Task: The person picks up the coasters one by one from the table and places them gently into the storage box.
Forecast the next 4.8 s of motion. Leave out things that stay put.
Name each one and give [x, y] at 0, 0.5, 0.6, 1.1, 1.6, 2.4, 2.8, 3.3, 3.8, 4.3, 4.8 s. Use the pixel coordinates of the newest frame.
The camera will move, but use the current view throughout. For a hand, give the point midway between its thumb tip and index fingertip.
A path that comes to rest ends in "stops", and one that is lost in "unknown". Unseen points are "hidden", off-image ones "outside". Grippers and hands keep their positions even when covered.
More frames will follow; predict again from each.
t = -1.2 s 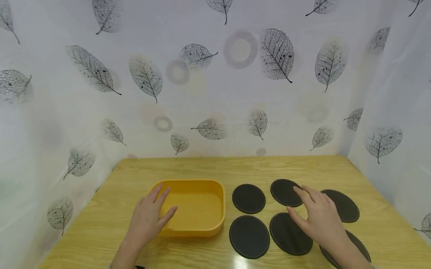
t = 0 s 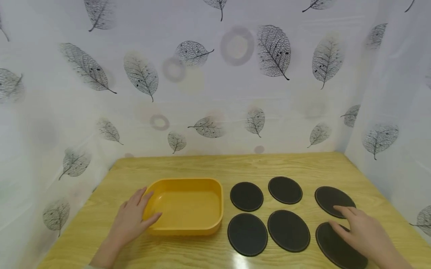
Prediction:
round black coaster: [341, 246] [341, 246] [341, 246] [341, 245] [342, 246] [351, 244] [341, 231] [304, 212] [265, 201] [237, 198] [215, 190]
right hand: [330, 216] [334, 230] [334, 232] [333, 236] [333, 235] [343, 226] [343, 212] [311, 198] [273, 189] [244, 186] [224, 179]

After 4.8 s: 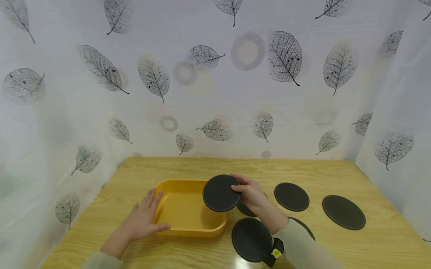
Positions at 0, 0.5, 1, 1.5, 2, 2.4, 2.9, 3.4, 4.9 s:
round black coaster: [222, 193] [201, 197] [195, 199] [195, 199] [196, 202] [199, 210] stops
right hand: [231, 182] [211, 183] [203, 186] [201, 186] [204, 187] [211, 187] [240, 187] [267, 196] [285, 212]

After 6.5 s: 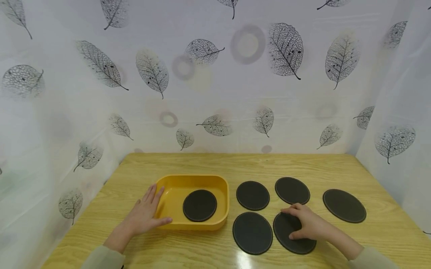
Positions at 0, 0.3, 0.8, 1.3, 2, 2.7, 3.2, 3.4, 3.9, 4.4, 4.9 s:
round black coaster: [295, 232] [296, 238] [297, 241] [300, 240] [306, 237] [292, 216] [268, 206] [254, 202] [226, 192] [205, 190] [203, 193]
right hand: [284, 225] [284, 228] [284, 230] [286, 223] [297, 220] [291, 198] [271, 191] [261, 189] [233, 180] [214, 179] [211, 181]

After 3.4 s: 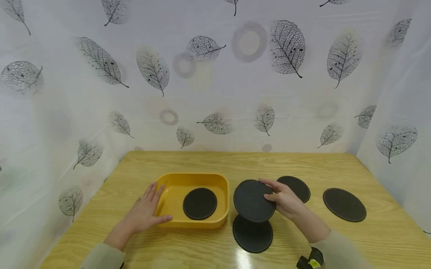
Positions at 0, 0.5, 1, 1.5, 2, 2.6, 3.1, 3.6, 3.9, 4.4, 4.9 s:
round black coaster: [255, 200] [226, 191] [206, 188] [204, 191] [203, 192] [205, 193] stops
right hand: [261, 188] [233, 178] [214, 177] [212, 179] [210, 181] [210, 183] [210, 183] stops

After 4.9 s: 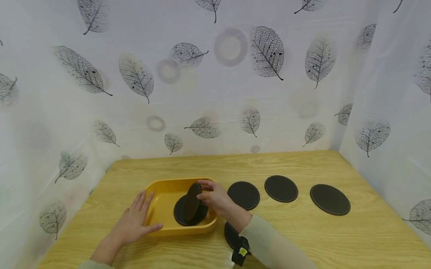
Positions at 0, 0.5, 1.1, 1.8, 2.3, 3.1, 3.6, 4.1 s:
round black coaster: [193, 201] [192, 201] [191, 210] stops
right hand: [197, 189] [196, 191] [200, 193] [221, 199] [235, 205] [236, 217] [238, 225] [238, 229]

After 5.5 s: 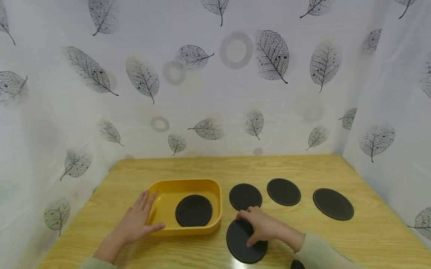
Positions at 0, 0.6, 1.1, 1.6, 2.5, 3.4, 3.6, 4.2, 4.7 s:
round black coaster: [247, 241] [250, 232] [250, 225] [247, 213] [230, 201] [206, 201] [203, 201] [196, 204] [190, 211]
right hand: [241, 234] [245, 221] [249, 211] [251, 200] [235, 189] [213, 190] [210, 190] [206, 193] [210, 192]

